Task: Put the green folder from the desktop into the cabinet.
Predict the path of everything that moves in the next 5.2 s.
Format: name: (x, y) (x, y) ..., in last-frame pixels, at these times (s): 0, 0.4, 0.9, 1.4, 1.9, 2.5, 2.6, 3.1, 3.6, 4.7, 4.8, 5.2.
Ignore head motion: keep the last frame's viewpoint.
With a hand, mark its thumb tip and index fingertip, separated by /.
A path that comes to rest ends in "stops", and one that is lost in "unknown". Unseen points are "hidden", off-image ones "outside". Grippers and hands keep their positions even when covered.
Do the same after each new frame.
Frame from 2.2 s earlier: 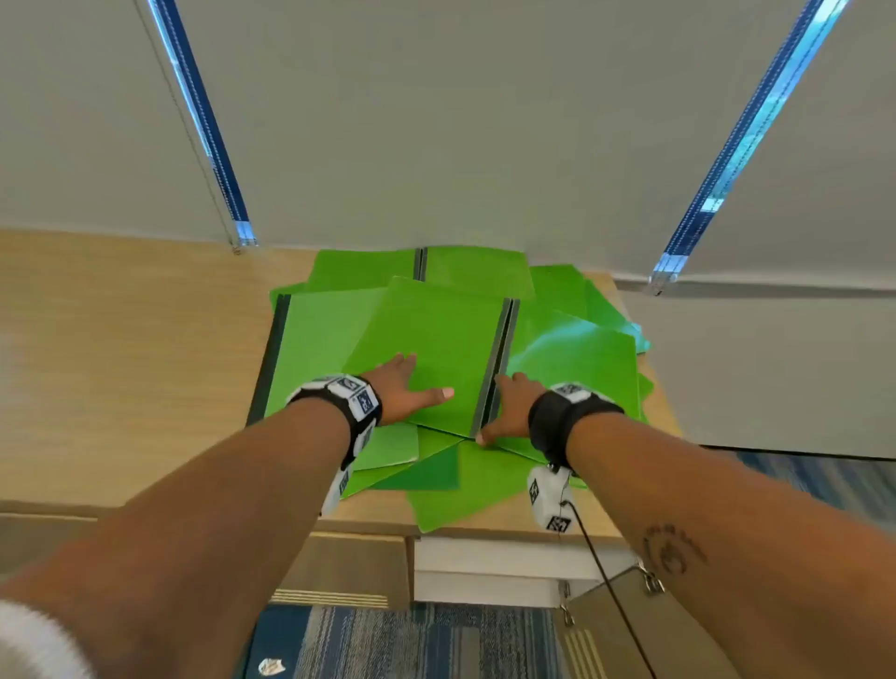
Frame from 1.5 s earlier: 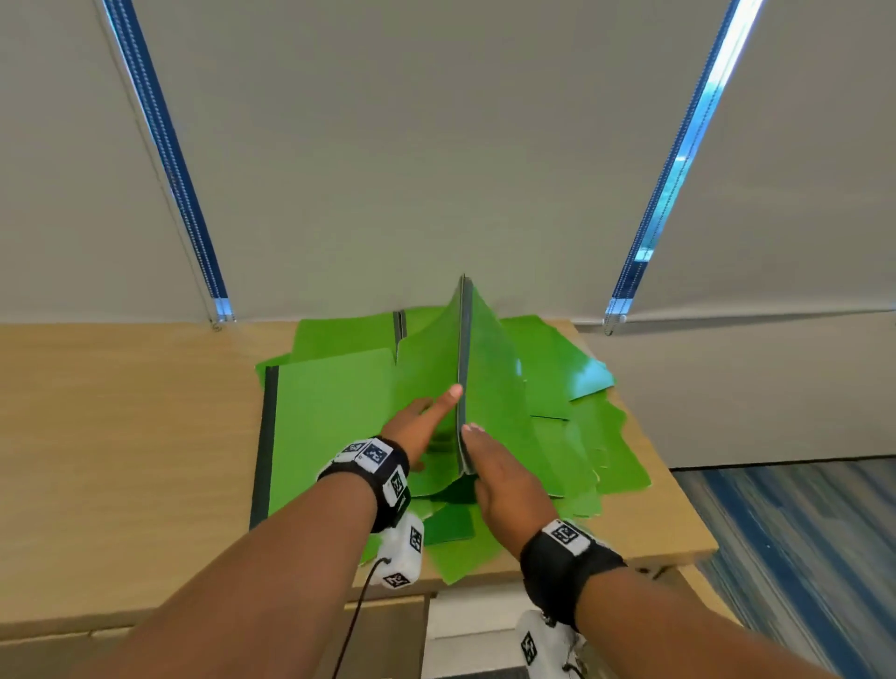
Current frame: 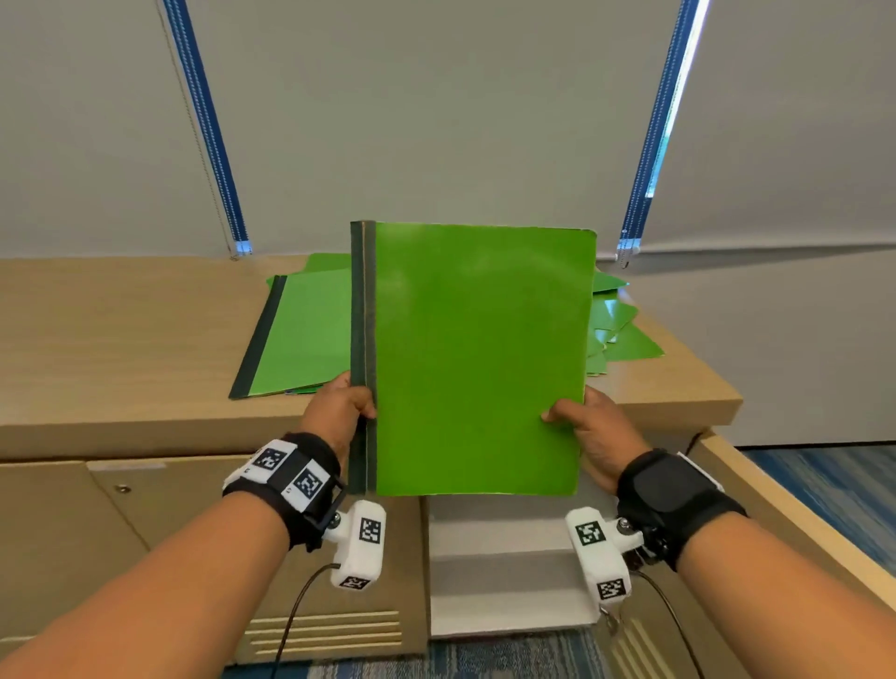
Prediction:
bright green folder with grey spine: (473, 358) (557, 608) (522, 550) (500, 523) (488, 498) (483, 518) stops
light green folder with black spine: (301, 333) (301, 333) (301, 333) (301, 333) (301, 333) (301, 333) (301, 333) (301, 333) (356, 366) (480, 421) (493, 445) (515, 544)
left hand: (374, 415)/(382, 391) (455, 604)/(461, 602) (465, 558)/(458, 552) (452, 577)/(434, 552) (465, 571)/(436, 544) (475, 531)/(454, 499) (475, 510)/(456, 479) (422, 371)/(392, 340) (429, 416)/(425, 391) (394, 448)/(400, 433) (407, 474)/(413, 459) (443, 564)/(445, 555)
right hand: (545, 419)/(535, 398) (615, 623)/(612, 585) (614, 604)/(598, 569) (556, 570)/(561, 549) (507, 556)/(533, 528) (487, 526)/(492, 492) (479, 513)/(479, 488) (443, 414)/(446, 360) (467, 368)/(498, 353) (572, 469)/(554, 458) (582, 499)/(567, 491) (596, 587)/(588, 582)

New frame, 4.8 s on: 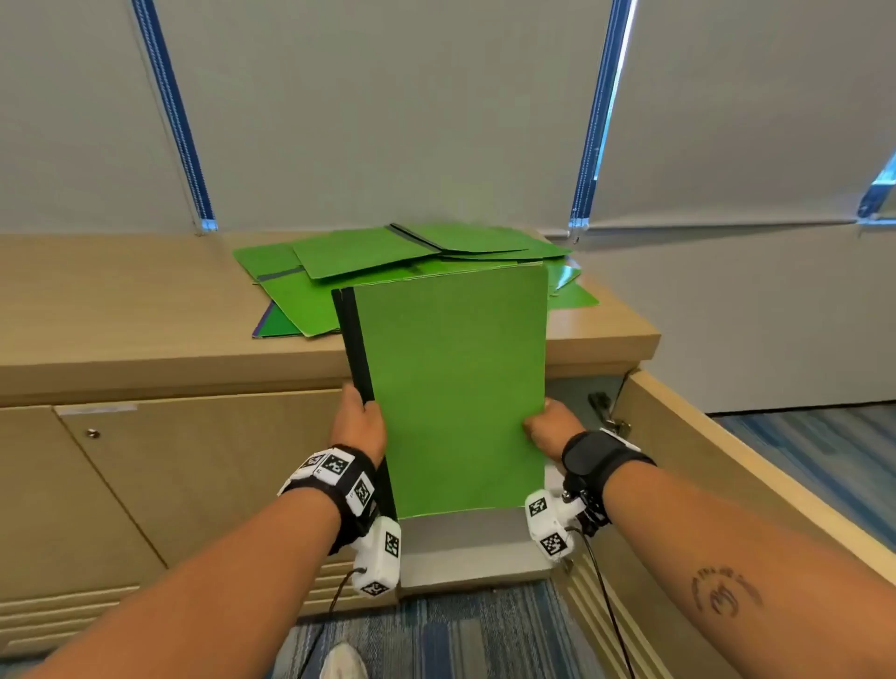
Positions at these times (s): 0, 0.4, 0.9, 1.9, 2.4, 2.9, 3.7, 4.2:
light green folder with black spine: (451, 392) (474, 485) (475, 496) (449, 440) (448, 434) (450, 460) stops
glossy green folder with grey spine: (413, 242) (413, 242) (413, 242) (413, 242) (413, 242) (413, 242) (413, 242) (409, 221)
left hand: (368, 403)/(374, 392) (405, 496)/(408, 489) (422, 483)/(404, 470) (442, 495)/(432, 467) (448, 489)/(432, 458) (449, 406)/(448, 377) (381, 281)/(368, 253) (374, 279)/(374, 243)
right hand: (526, 425)/(514, 421) (544, 513)/(539, 512) (541, 505)/(538, 491) (493, 474)/(498, 449) (475, 476)/(483, 455) (447, 395)/(440, 373) (408, 280)/(422, 248) (421, 259)/(439, 246)

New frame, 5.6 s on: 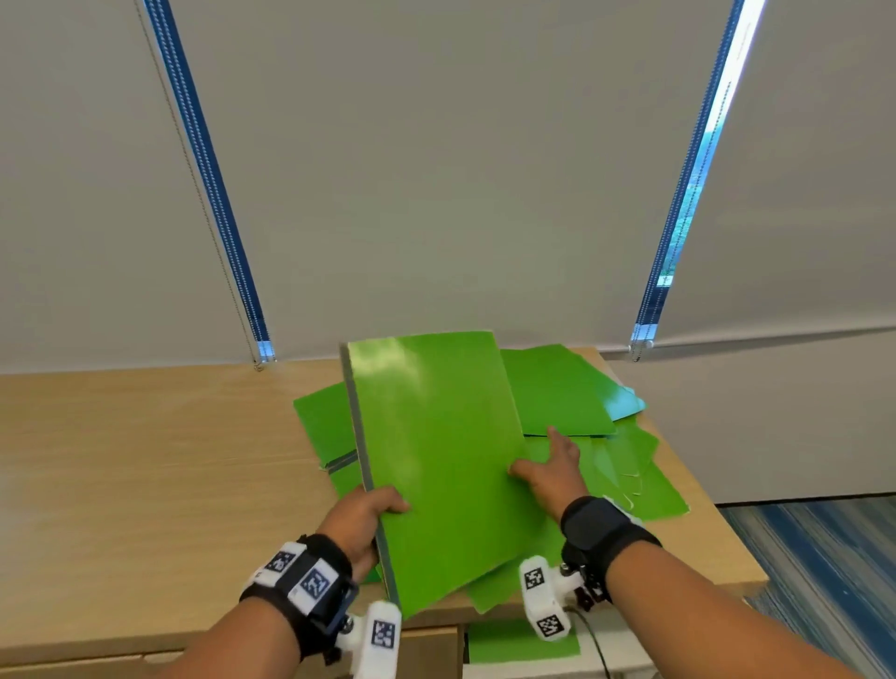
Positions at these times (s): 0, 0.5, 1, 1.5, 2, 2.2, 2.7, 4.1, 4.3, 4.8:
glossy green folder with grey spine: (445, 462) (531, 653) outside (545, 655) (517, 612) (514, 613) (511, 620) hidden (521, 651) (521, 651)
left hand: (407, 513)/(415, 505) outside/(467, 658) outside (512, 674)/(485, 637) outside/(502, 637) outside/(500, 630) outside/(493, 633) (528, 657)/(530, 634) (494, 558)/(501, 536) (472, 558)/(460, 510)
right hand: (509, 469)/(545, 436) outside/(605, 651) outside (611, 674)/(601, 643) (564, 604)/(560, 586) (553, 604)/(563, 581) (553, 603)/(563, 587) (535, 643)/(526, 642) (513, 560)/(511, 555) (506, 519)/(542, 505)

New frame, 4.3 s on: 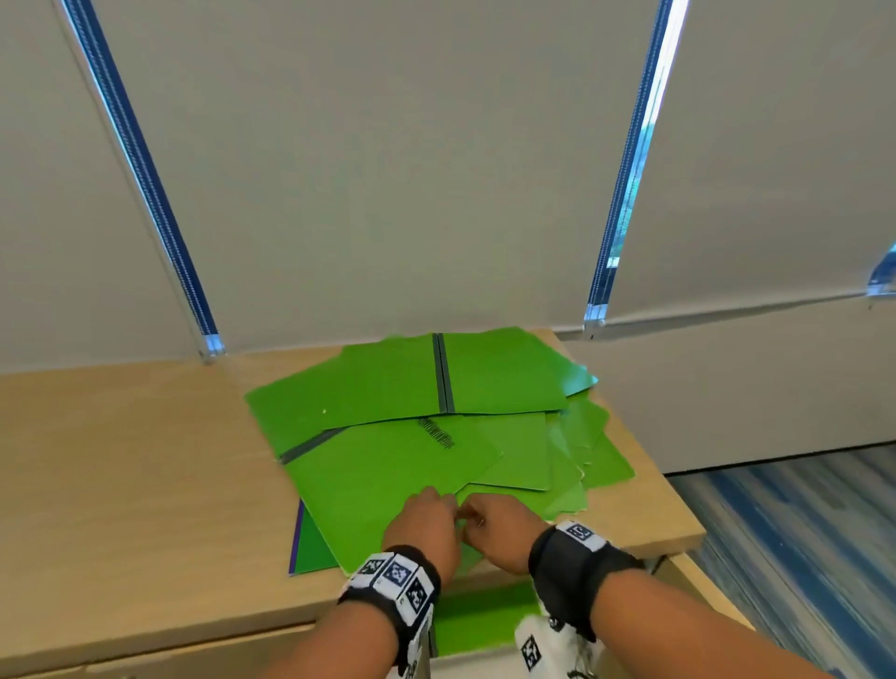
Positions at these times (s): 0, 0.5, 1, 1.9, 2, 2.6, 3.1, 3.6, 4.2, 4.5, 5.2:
green folder with black scribble: (371, 476) (371, 476) (374, 484) (457, 438) (452, 423) (420, 445) (516, 644) outside (510, 617) (490, 604) (486, 604)
left hand: (448, 528)/(456, 508) (430, 532)/(418, 488) (441, 512)/(433, 500) (418, 412)/(383, 384) (404, 401)/(384, 380) (322, 433)/(322, 444) (427, 624)/(430, 622) outside (475, 649)/(446, 614) (479, 668)/(467, 617) (469, 656)/(464, 608)
right hand: (467, 529)/(466, 525) (462, 492)/(498, 477) (468, 487)/(480, 480) (527, 408)/(533, 410) (522, 401)/(515, 398) (487, 414)/(492, 408) (587, 604)/(583, 590) outside (563, 641)/(552, 611) (537, 601)/(531, 588) (523, 603)/(528, 579)

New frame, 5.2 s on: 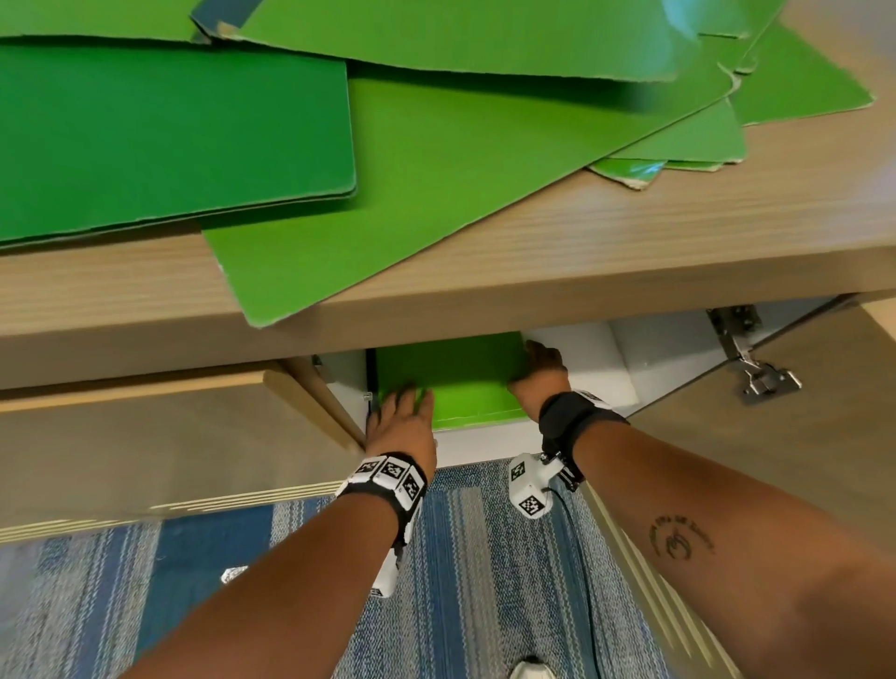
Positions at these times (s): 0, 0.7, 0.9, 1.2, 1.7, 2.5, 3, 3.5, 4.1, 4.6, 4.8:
green folder with striped grey spine: outside outside outside outside outside outside outside outside outside outside (415, 191)
left hand: (427, 439)/(425, 383) (466, 431)/(446, 371) (485, 443)/(453, 360) (487, 381)/(485, 291) outside (283, 180)/(302, 89) (334, 64)/(291, 91) outside unknown
right hand: (512, 379)/(522, 351) (483, 393)/(494, 351) (490, 409)/(497, 362) (508, 348)/(467, 334) outside outside outside outside outside (634, 11)/outside (654, 273)/(628, 169)

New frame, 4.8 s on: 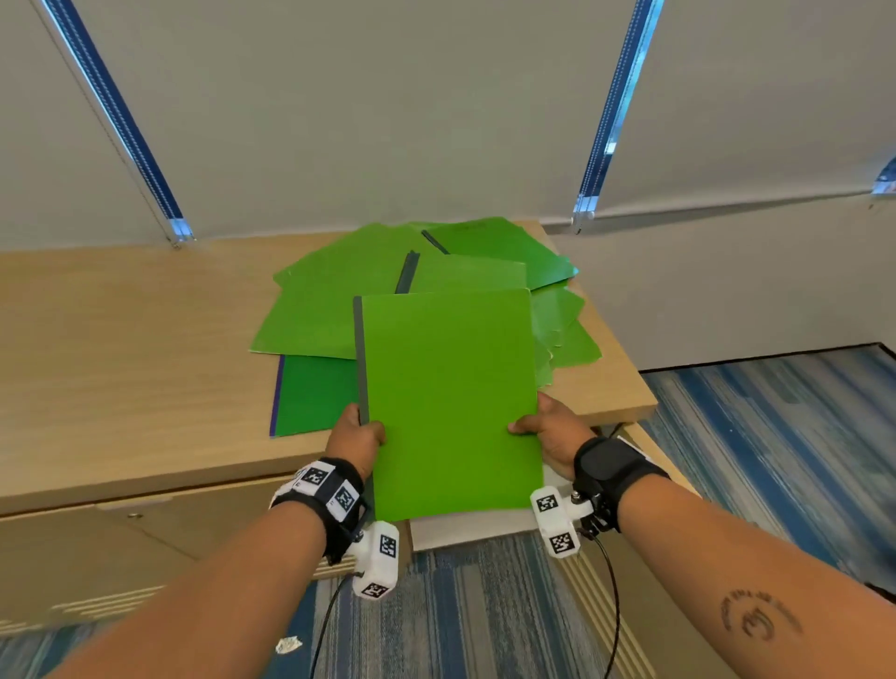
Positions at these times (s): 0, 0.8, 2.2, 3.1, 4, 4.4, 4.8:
green folder with striped grey spine: (449, 405) (495, 539) (456, 478) stops
light green folder with dark grey spine: (399, 283) (399, 283) (399, 283) (399, 283) (417, 303) (410, 300) (426, 282)
left hand: (380, 436)/(381, 416) (439, 557)/(442, 545) (446, 505)/(426, 476) (385, 368)/(388, 378) (431, 341)/(377, 312) (383, 262)/(344, 287) (396, 223)/(398, 263)
right hand: (505, 430)/(504, 401) (542, 558)/(535, 534) (484, 471)/(499, 462) (442, 365)/(452, 347) (520, 294)/(543, 300) (546, 266)/(520, 297) (521, 250)/(499, 292)

